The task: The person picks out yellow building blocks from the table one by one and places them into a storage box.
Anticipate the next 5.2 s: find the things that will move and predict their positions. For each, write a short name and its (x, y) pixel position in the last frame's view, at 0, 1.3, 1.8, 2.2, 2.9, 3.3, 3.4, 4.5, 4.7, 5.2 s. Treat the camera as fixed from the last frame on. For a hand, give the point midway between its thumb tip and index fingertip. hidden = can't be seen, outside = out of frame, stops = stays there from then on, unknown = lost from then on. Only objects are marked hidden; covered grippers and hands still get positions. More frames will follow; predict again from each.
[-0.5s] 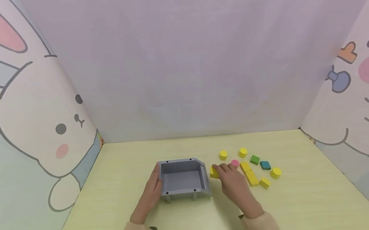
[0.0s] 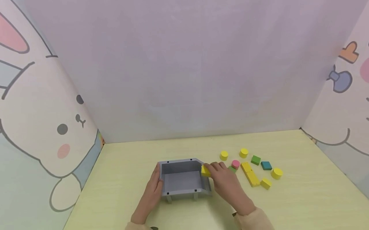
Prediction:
medium yellow rectangular block: (207, 171) (191, 175) (190, 177) (191, 179) (192, 182) stops
right hand: (212, 170) (197, 175) (194, 175) (195, 176) (196, 179) (197, 180) (197, 180) (198, 175) (200, 173) (206, 171)

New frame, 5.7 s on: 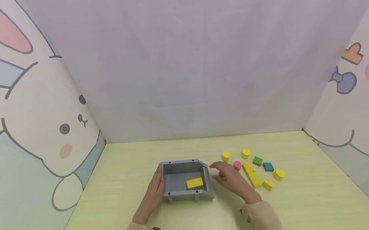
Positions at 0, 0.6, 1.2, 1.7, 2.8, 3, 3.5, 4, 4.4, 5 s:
long flat yellow block: (252, 175) (252, 175) hidden hidden (250, 173) (250, 173) (250, 172) (250, 171) (250, 171) (249, 167)
right hand: (215, 171) (224, 170) (234, 170) (243, 170) (251, 173) (251, 174) (251, 173) (252, 172) (252, 171) (252, 167)

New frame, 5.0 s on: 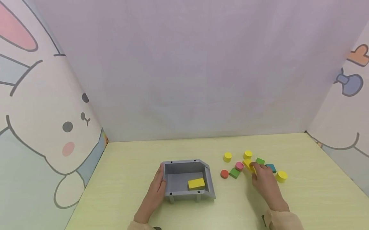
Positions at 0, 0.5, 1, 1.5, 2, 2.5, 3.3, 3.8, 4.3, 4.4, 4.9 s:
long flat yellow block: (251, 168) (245, 166) (234, 166) (229, 167) (222, 169) (216, 169) (204, 171) (198, 172) (194, 175) stops
right hand: (254, 169) (249, 167) (240, 169) (235, 170) (230, 170) (224, 171) (212, 172) (205, 174) (201, 175) stops

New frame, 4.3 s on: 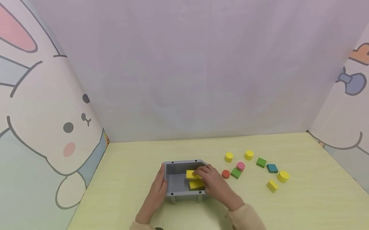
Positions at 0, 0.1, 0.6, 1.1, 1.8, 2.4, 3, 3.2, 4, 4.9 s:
right hand: (203, 176) (202, 176) (200, 177) (199, 177) (197, 177) (198, 176) (201, 173) (203, 172) (215, 170) (234, 170)

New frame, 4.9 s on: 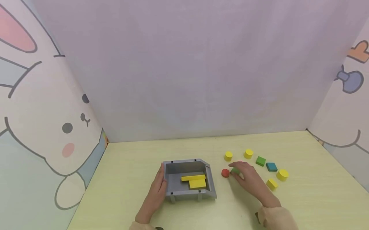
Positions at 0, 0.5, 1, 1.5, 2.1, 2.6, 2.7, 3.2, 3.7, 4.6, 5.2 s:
small yellow rectangular block: (272, 184) (272, 184) (272, 184) (272, 184) (273, 182) (273, 183) (273, 183) (268, 181) (260, 178) (245, 175) (233, 172)
right hand: (234, 169) (245, 170) (255, 172) (264, 176) (271, 179) (272, 181) (272, 181) (266, 178) (258, 175) (243, 171) (233, 170)

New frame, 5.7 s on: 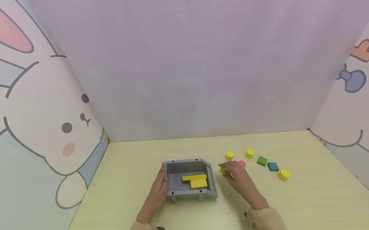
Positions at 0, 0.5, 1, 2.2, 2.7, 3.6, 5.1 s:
small yellow rectangular block: (224, 170) (214, 169) (204, 170) (200, 173) stops
right hand: (225, 169) (216, 167) (206, 168) (203, 172) (203, 172) (213, 168) (251, 167)

